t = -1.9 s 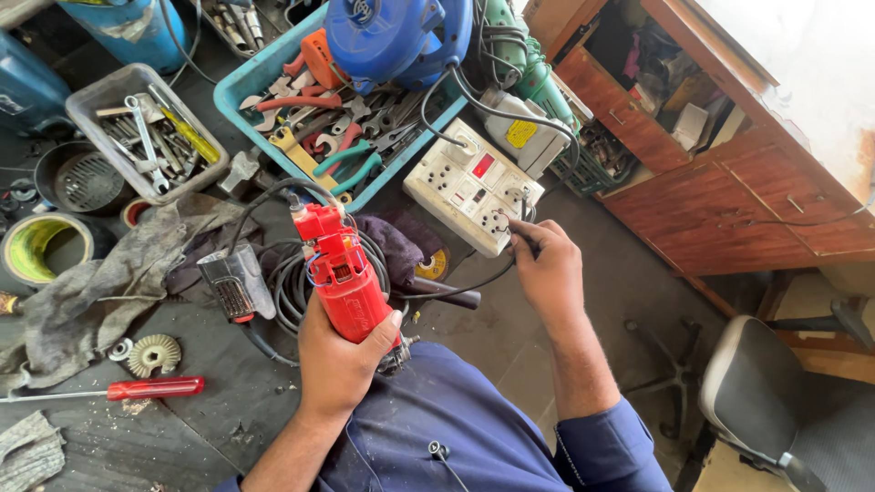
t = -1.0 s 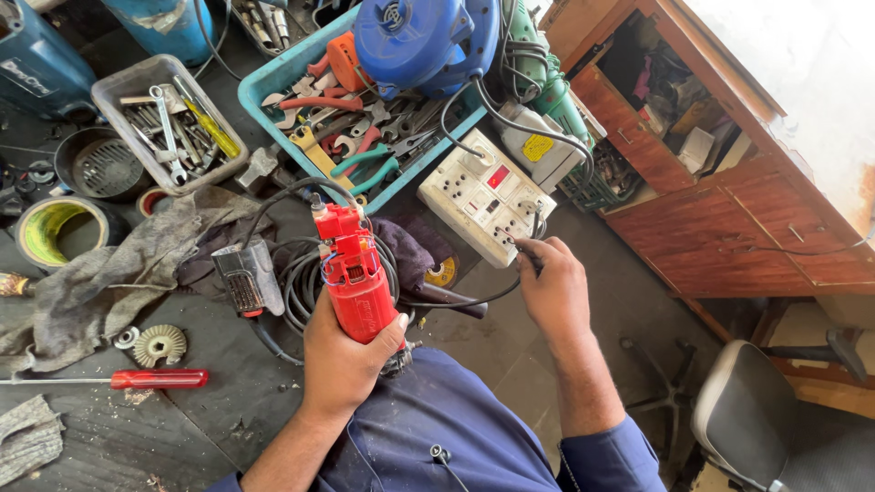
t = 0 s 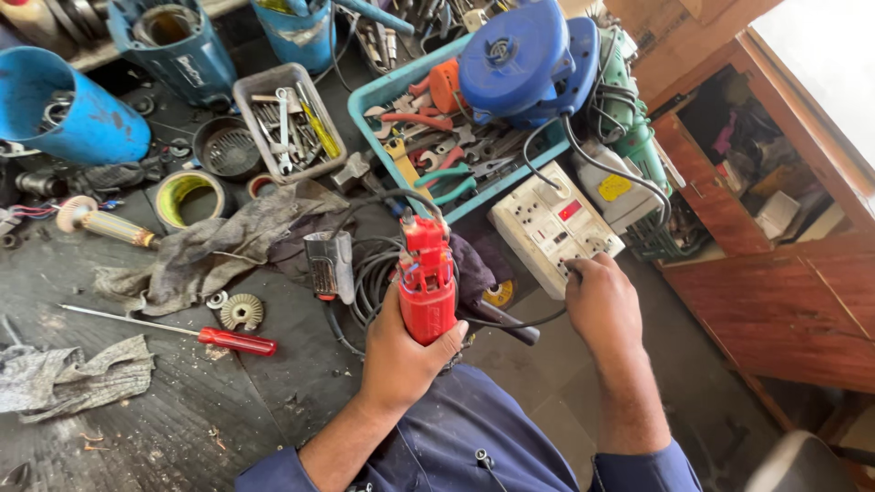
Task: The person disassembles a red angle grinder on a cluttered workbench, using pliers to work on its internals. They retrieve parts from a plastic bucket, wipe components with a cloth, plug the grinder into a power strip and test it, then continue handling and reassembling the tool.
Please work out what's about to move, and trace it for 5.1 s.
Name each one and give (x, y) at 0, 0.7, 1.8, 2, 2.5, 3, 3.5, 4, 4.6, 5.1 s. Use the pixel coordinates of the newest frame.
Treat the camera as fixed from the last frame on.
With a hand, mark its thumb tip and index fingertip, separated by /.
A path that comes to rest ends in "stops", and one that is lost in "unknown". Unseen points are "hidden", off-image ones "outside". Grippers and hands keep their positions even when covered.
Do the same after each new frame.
red angle grinder: (427, 287) (438, 303) (398, 288) (400, 291) (396, 292) (368, 287) (393, 296) (398, 291) stops
left hand: (463, 324)/(433, 275) (467, 335)/(438, 293) (416, 309)/(425, 293) (398, 296)/(425, 292) (386, 283)/(425, 291) (411, 300)/(391, 274) (434, 319)/(401, 278) (438, 321)/(412, 289) stops

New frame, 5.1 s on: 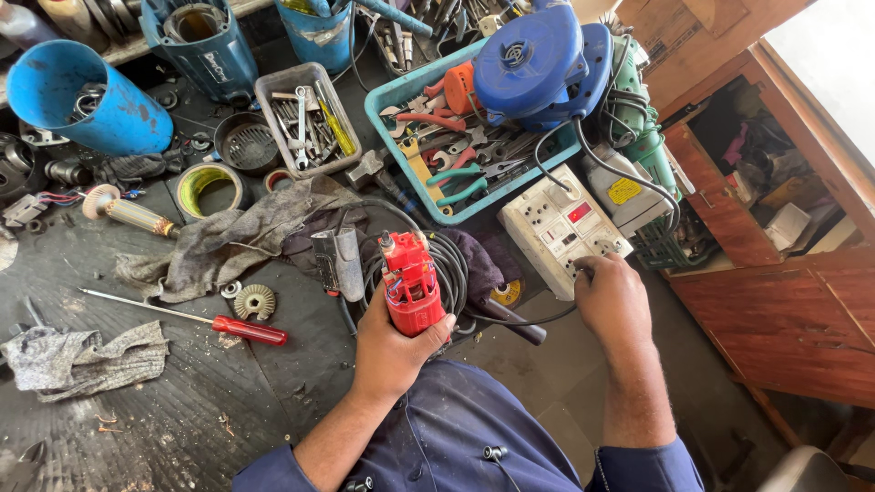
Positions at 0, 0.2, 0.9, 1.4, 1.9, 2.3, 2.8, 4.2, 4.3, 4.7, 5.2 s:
red angle grinder: (412, 290) (410, 289) (168, 431) (129, 469) (238, 431) (300, 398) (288, 422) (245, 447) (242, 449) (237, 450) (217, 452)
dark grey power cord: (582, 277) (581, 279) (357, 317) (352, 388) stops
grey grinder rear cover: (340, 262) (340, 262) (218, 326) (172, 366) (217, 349) stops
left hand: (450, 320)/(424, 285) (449, 321)/(424, 287) (202, 447)/(204, 394) outside/(169, 434) (208, 483)/(230, 417) outside/(121, 445) outside/(63, 490) outside/(124, 482) outside/(125, 483) outside/(127, 482) outside/(123, 471)
right hand: (580, 273)/(578, 265) (575, 274)/(572, 264) (368, 324)/(359, 316) (308, 398)/(304, 376) (298, 466)/(298, 416) (349, 434)/(344, 390) (343, 453)/(342, 388) (354, 419)/(320, 410) (343, 424)/(323, 422) (333, 420)/(323, 430) (297, 414)/(317, 420)

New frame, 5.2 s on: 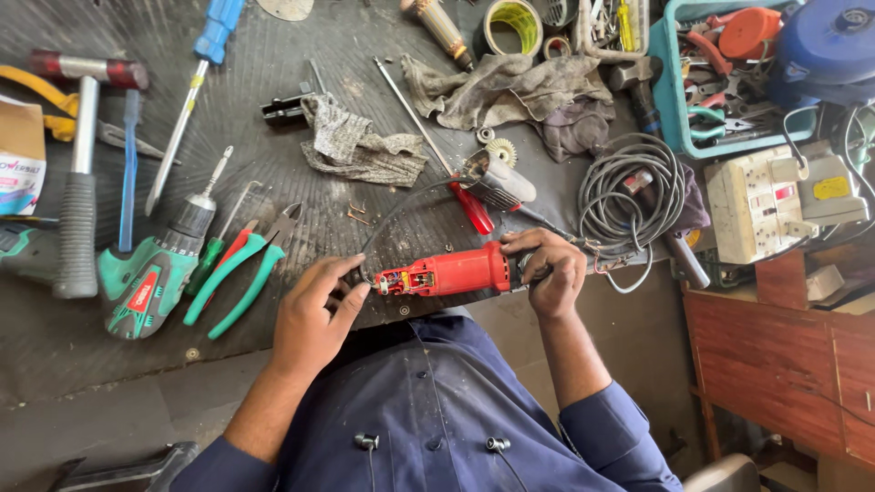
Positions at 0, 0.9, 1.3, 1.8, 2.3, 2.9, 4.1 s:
red angle grinder: (454, 272) (427, 278) (423, 286) (431, 285) (421, 283) stops
left hand: (366, 289)/(359, 258) (407, 309)/(398, 295) (411, 316)/(399, 305) (403, 310)/(388, 305) (400, 297)/(384, 288) (371, 298)/(385, 275) (374, 292)/(372, 287)
right hand: (570, 262)/(527, 280) (434, 308)/(425, 274) (444, 313)/(421, 295) (436, 315)/(421, 294) (434, 309)/(419, 281) (434, 306)/(418, 276) (434, 306)/(404, 276)

